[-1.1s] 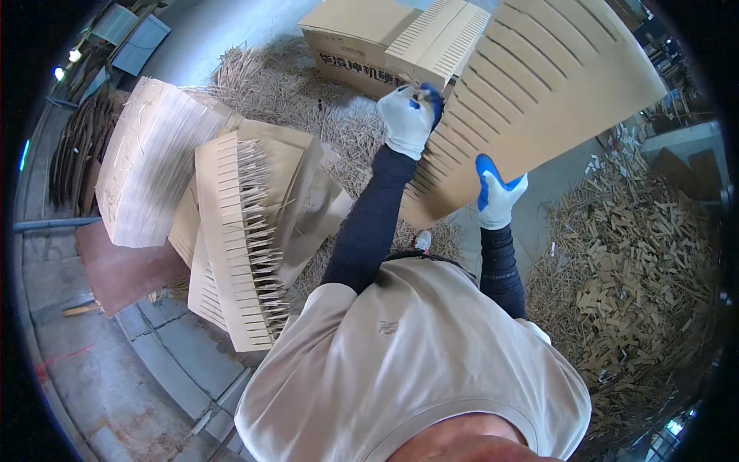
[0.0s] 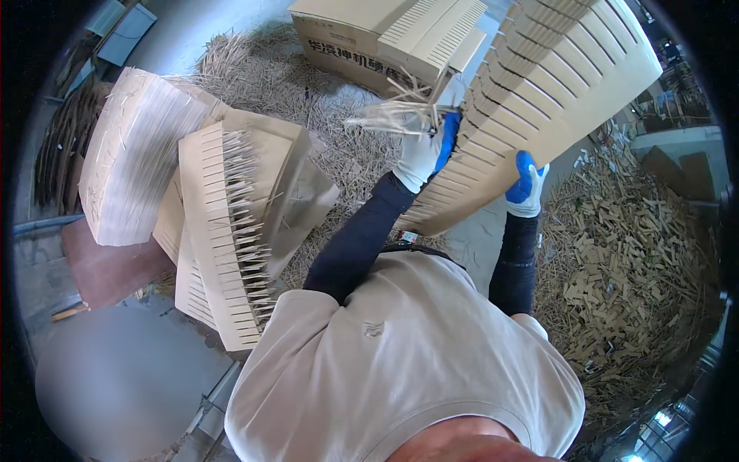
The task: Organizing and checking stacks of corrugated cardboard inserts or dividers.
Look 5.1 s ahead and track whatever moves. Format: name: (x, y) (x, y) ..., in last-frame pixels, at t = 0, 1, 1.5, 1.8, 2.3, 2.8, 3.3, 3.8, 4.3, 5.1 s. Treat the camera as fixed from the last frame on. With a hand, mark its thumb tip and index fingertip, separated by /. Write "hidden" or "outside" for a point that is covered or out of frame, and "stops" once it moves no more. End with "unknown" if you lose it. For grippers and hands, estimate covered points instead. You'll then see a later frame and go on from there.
stack of slotted cardboard dividers: (531, 106) (541, 120) (538, 121) (539, 127) (539, 129) (553, 122) (544, 129) (538, 134) (545, 131) (560, 125)
handful of thin cardboard scrap strips: (406, 112) (435, 132) (413, 120) (412, 120) (425, 143) (435, 132) (443, 138) (415, 112) (418, 119) hidden
left hand: (451, 124)/(449, 113) (451, 138)/(451, 118) (432, 124)/(427, 124) (429, 124)/(434, 137) (396, 116)/(412, 117) (459, 153)/(455, 136) (466, 149)/(457, 133) (434, 121)/(436, 131) (401, 110)/(413, 102) (467, 92)/(476, 95)
right hand: (531, 159)/(529, 134) (525, 166)/(533, 144) (514, 175)/(528, 158) (524, 178)/(530, 155) (527, 171)/(539, 151) (547, 165)/(552, 145) (541, 163)/(544, 145) (539, 166)/(542, 143) (544, 164)/(547, 143) (551, 174)/(549, 146)

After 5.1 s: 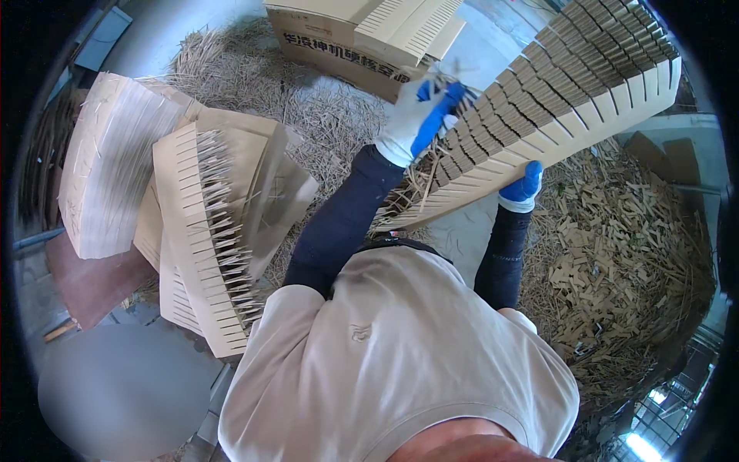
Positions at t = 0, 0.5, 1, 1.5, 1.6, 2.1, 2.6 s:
stack of slotted cardboard dividers: (545, 113) (533, 118) (501, 82) (462, 40) (464, 33) (471, 65) (500, 83)
left hand: (449, 81)/(458, 83) (458, 164)/(452, 107) (448, 146)/(444, 109) (427, 100)/(419, 73) (429, 104)/(419, 72) (421, 84)/(419, 69) (456, 98)/(447, 76)
right hand: (537, 163)/(533, 134) (538, 149)/(535, 125) (498, 125)/(499, 106) (445, 132)/(441, 108) (440, 128)/(440, 106) (464, 127)/(465, 100) (486, 141)/(489, 117)

